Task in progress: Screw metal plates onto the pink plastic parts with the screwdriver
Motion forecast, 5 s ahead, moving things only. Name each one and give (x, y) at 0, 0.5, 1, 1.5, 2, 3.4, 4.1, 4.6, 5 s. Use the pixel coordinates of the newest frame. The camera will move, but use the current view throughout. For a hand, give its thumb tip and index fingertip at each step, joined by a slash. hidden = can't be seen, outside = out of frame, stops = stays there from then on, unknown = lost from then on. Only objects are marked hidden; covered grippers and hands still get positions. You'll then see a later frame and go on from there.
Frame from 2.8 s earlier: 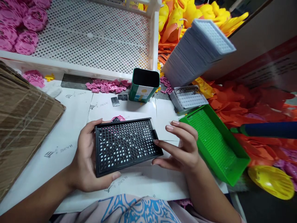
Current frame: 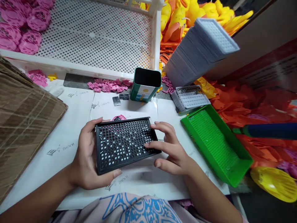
black perforated screw tray: (127, 144) (127, 144) (127, 144) (126, 144) (124, 146) (129, 153) (126, 151) (126, 152) (125, 153)
left hand: (117, 166)/(106, 119) (116, 166)/(106, 119) (116, 167)/(104, 118) (117, 166)/(104, 118) (116, 168)/(103, 120) (115, 176)/(106, 124) (114, 173)/(103, 122) (114, 174)/(103, 123) (115, 176)/(103, 124)
right hand: (154, 166)/(145, 147) (151, 164)/(146, 142) (160, 166)/(149, 142) (166, 167)/(157, 147) (158, 153)/(157, 151) (162, 164)/(163, 162) (163, 148)/(161, 152) (154, 146)/(144, 149) (143, 144)/(138, 142)

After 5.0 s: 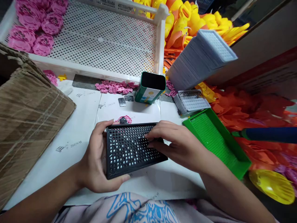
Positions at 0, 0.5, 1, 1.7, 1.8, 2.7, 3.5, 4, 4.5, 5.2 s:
black perforated screw tray: (135, 149) (133, 150) (133, 150) (133, 151) (133, 151) (132, 151) (131, 155) stops
left hand: (124, 171)/(117, 121) (123, 174)/(114, 122) (123, 174)/(115, 122) (123, 176)/(114, 122) (123, 178)/(114, 123) (123, 178)/(111, 123) (125, 184)/(113, 127) (125, 184)/(111, 128) (123, 184)/(109, 125) (122, 184)/(109, 126)
right hand: (150, 142)/(146, 139) (148, 143)/(144, 142) (156, 145)/(151, 142) (153, 147)/(147, 145) (152, 145)/(149, 144) (150, 147)/(145, 144) (129, 161)/(117, 153) (123, 159)/(118, 154) (149, 150)/(144, 150) (144, 149)/(138, 147)

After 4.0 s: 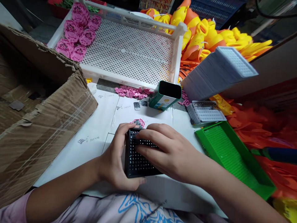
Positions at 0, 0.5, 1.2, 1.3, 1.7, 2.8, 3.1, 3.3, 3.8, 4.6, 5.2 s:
right hand: (145, 153)/(138, 150) (167, 149)/(163, 149) (162, 149)/(155, 146) (162, 149)/(155, 145) (162, 154)/(158, 148) (150, 144)/(145, 140) (161, 147)/(158, 147) (159, 149)/(155, 148) (168, 153)/(159, 146) (143, 146)/(139, 144) (160, 149)/(156, 146)

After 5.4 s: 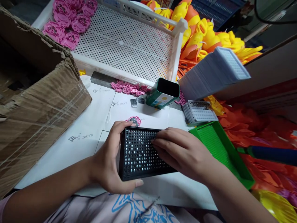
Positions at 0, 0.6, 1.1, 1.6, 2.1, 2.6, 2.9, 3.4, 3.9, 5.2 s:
left hand: (136, 181)/(133, 123) (137, 181)/(135, 125) (135, 184)/(134, 126) (133, 174)/(133, 122) (134, 173)/(135, 120) (133, 176)/(135, 121) (132, 175)/(135, 121) (136, 179)/(134, 121) stops
right hand: (156, 148)/(152, 144) (144, 144)/(136, 139) (134, 140)/(133, 139) (167, 139)/(165, 142) (169, 150)/(162, 149) (159, 151)/(153, 149) (156, 149)/(152, 148) (154, 158)/(147, 154) (137, 167)/(131, 166) (161, 153)/(153, 153)

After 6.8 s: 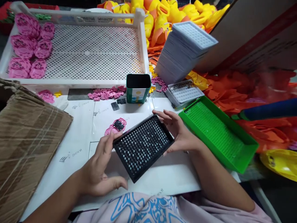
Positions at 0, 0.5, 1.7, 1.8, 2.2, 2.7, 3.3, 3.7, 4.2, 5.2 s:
black perforated screw tray: (143, 147) (146, 158) (146, 160) (146, 160) (146, 162) (146, 163) (146, 162) (146, 160) (149, 153) (172, 120)
left hand: (126, 180)/(110, 134) (134, 182)/(139, 151) (136, 182)/(141, 173) (136, 181)/(140, 174) (139, 187)/(142, 174) (140, 184)/(144, 158) (139, 184)/(141, 159) (139, 183)/(139, 166) (141, 172)/(142, 168) (167, 136)/(168, 132)
right hand: (164, 159)/(165, 112) (168, 160)/(155, 120) (167, 157)/(151, 127) (167, 157)/(151, 126) (166, 158)/(149, 129) (165, 159)/(148, 129) (165, 159)/(149, 128) (165, 155)/(150, 127) (164, 146)/(150, 121) (186, 106)/(184, 97)

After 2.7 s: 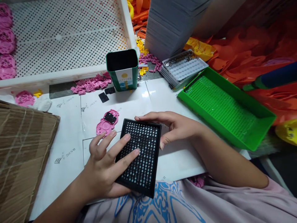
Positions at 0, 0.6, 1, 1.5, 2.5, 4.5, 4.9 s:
black perforated screw tray: (139, 157) (139, 156) (139, 154) (143, 145) (167, 104) (165, 78) (163, 81)
pink plastic part: (6, 67) (6, 67) (6, 67) (6, 67) (6, 67) (6, 70) (41, 58)
left hand: (137, 179)/(137, 151) (134, 179)/(134, 153) (134, 178)/(132, 162) (137, 166)/(137, 162) (163, 123)/(165, 118) (31, 56)/(20, 54) (48, 60)/(40, 59)
right hand: (160, 151)/(137, 119) (161, 150)/(138, 118) (161, 146)/(139, 116) (159, 135)/(142, 109) (182, 83)/(179, 72) (170, 98)/(162, 96) (166, 102)/(159, 101)

